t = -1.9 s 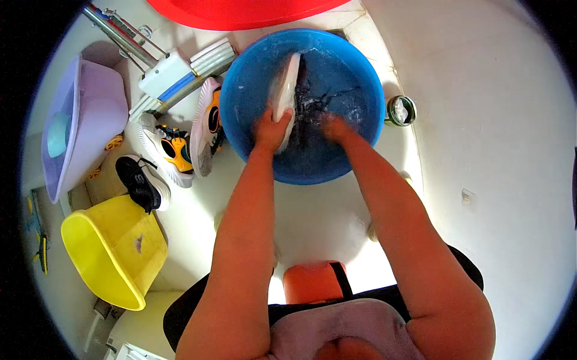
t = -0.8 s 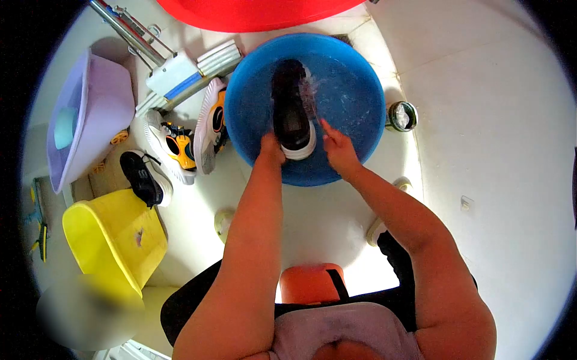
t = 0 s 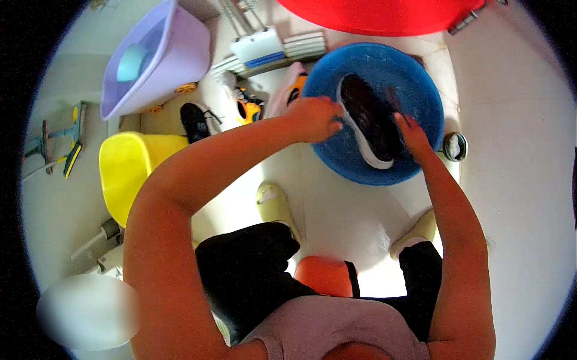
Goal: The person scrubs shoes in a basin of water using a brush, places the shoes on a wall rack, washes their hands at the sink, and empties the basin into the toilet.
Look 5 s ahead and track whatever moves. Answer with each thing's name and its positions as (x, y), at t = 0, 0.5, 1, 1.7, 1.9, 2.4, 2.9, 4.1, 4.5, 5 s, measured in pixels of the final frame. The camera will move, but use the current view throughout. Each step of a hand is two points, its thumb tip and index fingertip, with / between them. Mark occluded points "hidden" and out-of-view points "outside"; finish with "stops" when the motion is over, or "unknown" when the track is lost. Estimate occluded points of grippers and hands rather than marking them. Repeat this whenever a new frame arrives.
black sneaker with white sole: (368, 120) (373, 116) (415, 145) (428, 124) (409, 96) (360, 99) (380, 118) hidden hidden hidden
black sneaker with white sole: (196, 122) (199, 128) (271, 115) (386, 155) (393, 162) (393, 162) (373, 79) (338, 98) stops
gray scrubbing brush: (394, 103) (412, 102) (437, 102) (477, 108) (439, 96) (412, 112) hidden hidden hidden hidden
left hand: (337, 126)/(336, 116) (216, 150)/(204, 152) (227, 137)/(235, 134) (403, 112)/(399, 105) (375, 75)/(401, 84) (360, 127)/(352, 84) (348, 126)/(357, 89) unknown
right hand: (394, 117)/(402, 115) (393, 144)/(396, 142) (451, 150)/(451, 145) (454, 153)/(455, 148) (413, 134)/(416, 127) (398, 127)/(413, 124) (375, 122)/(399, 120) unknown

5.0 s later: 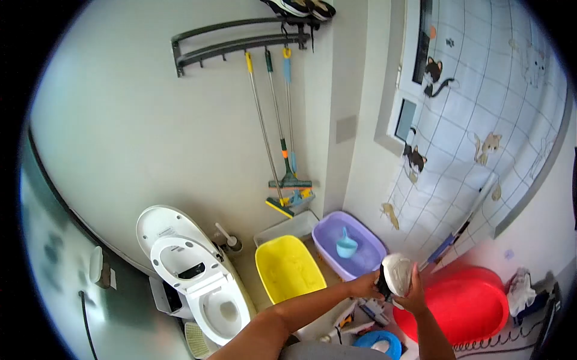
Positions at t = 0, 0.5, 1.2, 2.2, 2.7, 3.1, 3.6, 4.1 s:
black sneaker with white sole: (395, 275) (339, 131) (257, 3) (254, 8) hidden hidden hidden hidden
left hand: (384, 299)/(391, 272) (340, 133)/(342, 125) (262, 198)/(266, 197) (258, 206)/(262, 206) (279, 225)/(278, 229) (305, 264)/(301, 273) (333, 314)/(333, 315) outside/(359, 353)
right hand: (395, 295)/(418, 264) (353, 178)/(369, 139) outside (256, 9)/outside (269, 45)/(274, 34) (381, 338)/(384, 339) outside outside

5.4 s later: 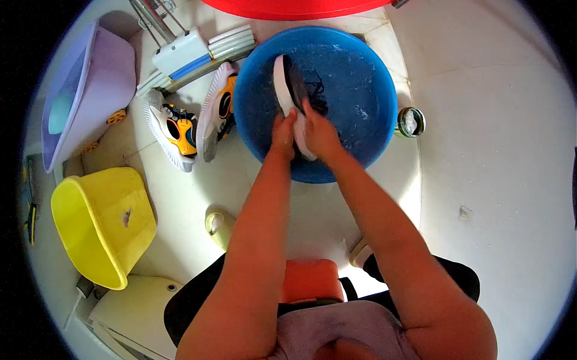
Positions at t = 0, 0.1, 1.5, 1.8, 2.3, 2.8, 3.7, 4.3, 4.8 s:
black sneaker with white sole: (294, 101) (298, 106) (306, 105) (302, 93) (310, 98) (313, 100) (319, 72) hidden hidden
gray scrubbing brush: (296, 85) (309, 103) (328, 115) (356, 122) hidden hidden (401, 131) (410, 161) (418, 191)
left hand: (294, 109)/(291, 104) (294, 111)/(291, 107) (300, 105)/(292, 97) (294, 97)/(284, 84) (300, 95)/(302, 94) (301, 96)/(298, 94) (323, 111)/(289, 79) unknown
right hand: (311, 114)/(308, 96) (314, 123)/(312, 104) (344, 134)/(343, 121) (376, 135)/(368, 124) (320, 111)/(318, 111) (331, 109)/(326, 100) (409, 160)/(407, 149) unknown

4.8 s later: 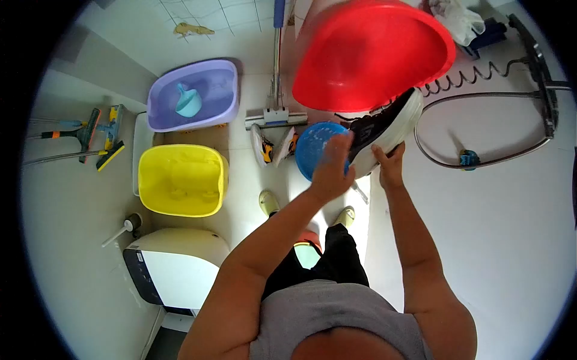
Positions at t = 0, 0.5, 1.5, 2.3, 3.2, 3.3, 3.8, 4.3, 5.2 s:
black sneaker with white sole: (383, 129) (414, 78) (414, 91) hidden hidden hidden hidden hidden hidden
white and orange sneaker: (286, 146) (286, 146) (286, 146) (286, 146) (286, 146) (286, 146) (286, 146) (286, 146) (276, 152)
left hand: (355, 170)/(351, 136) (377, 124)/(358, 97) (385, 120)/(362, 106) unknown
right hand: (374, 147)/(394, 133) (400, 135)/(418, 85) (415, 138)/(441, 102) unknown

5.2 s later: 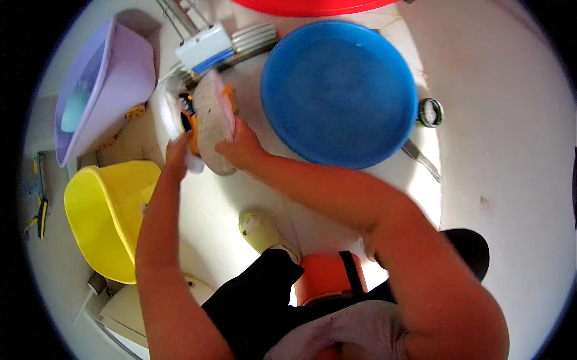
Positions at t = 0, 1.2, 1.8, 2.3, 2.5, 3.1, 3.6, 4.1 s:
white and orange sneaker: (179, 121) (329, 91) (315, 90) (315, 91) (313, 91) (310, 71) (313, 90) (316, 93)
white and orange sneaker: (216, 120) (366, 89) (356, 89) (356, 93) (354, 91) (351, 112) (362, 89) (353, 94)
left hand: (190, 131)/(191, 131) (339, 108)/(311, 95) (317, 100)/(305, 97) (318, 98)/(290, 83) (321, 101)/(295, 85) (317, 85)/(290, 74) (319, 99)/(289, 83) (323, 96)/(297, 85)
right hand: (217, 147)/(229, 118) (432, 153)/(437, 144) (376, 97)/(364, 77) (372, 91)/(366, 69) (369, 91)/(353, 81) (374, 132)/(373, 90) (378, 80)/(376, 76) (362, 77)/(376, 69)

